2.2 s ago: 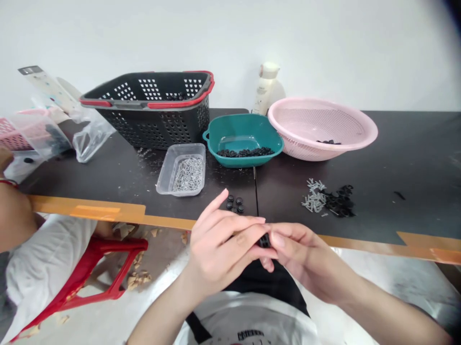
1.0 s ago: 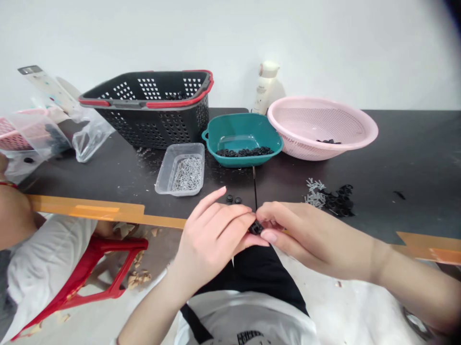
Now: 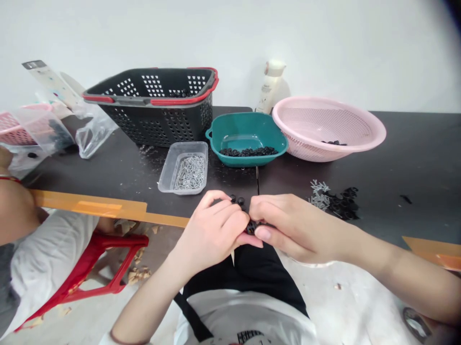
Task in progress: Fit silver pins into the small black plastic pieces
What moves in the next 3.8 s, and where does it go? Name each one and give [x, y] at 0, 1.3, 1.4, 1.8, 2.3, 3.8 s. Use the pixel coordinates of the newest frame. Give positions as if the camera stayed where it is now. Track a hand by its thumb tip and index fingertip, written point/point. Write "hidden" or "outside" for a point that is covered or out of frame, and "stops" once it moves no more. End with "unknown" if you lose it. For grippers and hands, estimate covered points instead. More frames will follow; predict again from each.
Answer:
black plastic wheel assembly: [251, 227] [263, 233] [265, 234] [267, 232] [267, 243] hidden
left hand: [268, 233]/[242, 234] [276, 250]/[259, 231] [279, 251]/[259, 231] [271, 242]/[266, 218] [279, 244]/[272, 235] [235, 148]/[236, 144]
right hand: [254, 232]/[265, 238] [275, 234]/[264, 243] [279, 237]/[266, 244] [273, 217]/[261, 237] [277, 234]/[261, 250] [255, 195]/[244, 190]

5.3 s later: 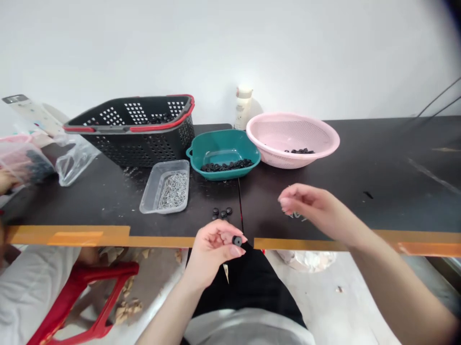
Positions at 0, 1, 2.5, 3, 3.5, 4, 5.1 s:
small black plastic piece: [237, 241] [227, 256] [233, 235] [224, 231] [225, 231] [225, 232] [222, 237]
round black plastic cap: hidden hidden [288, 201] [237, 218] [229, 224] [228, 227] [224, 232]
left hand: [245, 252]/[238, 239] [236, 267]/[225, 256] [233, 236]/[233, 235] [230, 236]/[224, 230] [231, 233]/[228, 227] [230, 235]/[226, 231] [225, 239]/[220, 237]
right hand: [282, 200]/[282, 205] [244, 256]/[249, 270] [290, 196]/[283, 199] [241, 212]/[234, 213] [235, 219]/[234, 233] [233, 223]/[235, 237] [227, 224]/[232, 242]

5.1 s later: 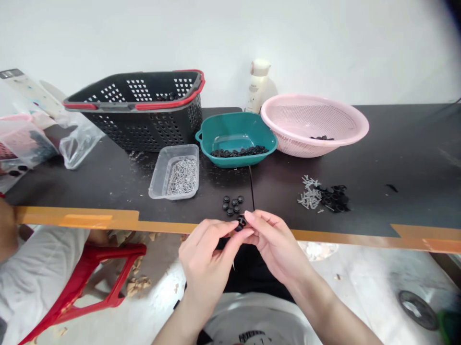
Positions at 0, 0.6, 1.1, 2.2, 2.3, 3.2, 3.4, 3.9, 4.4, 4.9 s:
small black plastic piece: [240, 225] [241, 230] [241, 240] [250, 246] [249, 244] [253, 250] [259, 257] [252, 250] hidden hidden
round black plastic cap: [242, 220] [242, 226] [245, 239] [255, 244] [254, 244] [256, 249] [261, 256] [255, 250] hidden hidden
left hand: [242, 228]/[238, 226] [251, 232]/[242, 219] [249, 244]/[247, 230] [258, 244]/[255, 241] [258, 244]/[251, 237] [260, 255]/[263, 240] [266, 264]/[270, 249] [261, 255]/[263, 242] [218, 218]/[221, 212] [233, 142]/[236, 138]
right hand: [246, 213]/[250, 231] [247, 217]/[251, 235] [244, 234]/[240, 243] [255, 245]/[245, 244] [255, 243]/[251, 254] [260, 251]/[252, 259] [265, 259]/[264, 262] [256, 248]/[256, 254] [302, 217]/[295, 218] [301, 222]/[294, 221]

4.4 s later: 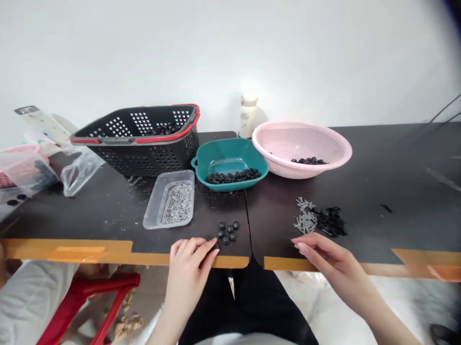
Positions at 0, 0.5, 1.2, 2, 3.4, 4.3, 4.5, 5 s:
small black plastic piece: hidden hidden hidden hidden [260, 260] [290, 233] [297, 227] [291, 219]
left hand: [213, 247]/[216, 241] [227, 168]/[230, 164] [230, 167]/[231, 165] [263, 241]/[257, 246] [265, 263]/[263, 261] [315, 226]/[316, 228] [318, 228]/[317, 233] [311, 215]/[312, 221]
right hand: [298, 246]/[292, 245] [298, 251]/[292, 249] [342, 208]/[332, 205] [310, 201]/[316, 204] [314, 209]/[313, 208] [322, 224]/[323, 223] [326, 229]/[331, 227] [326, 215]/[329, 218]

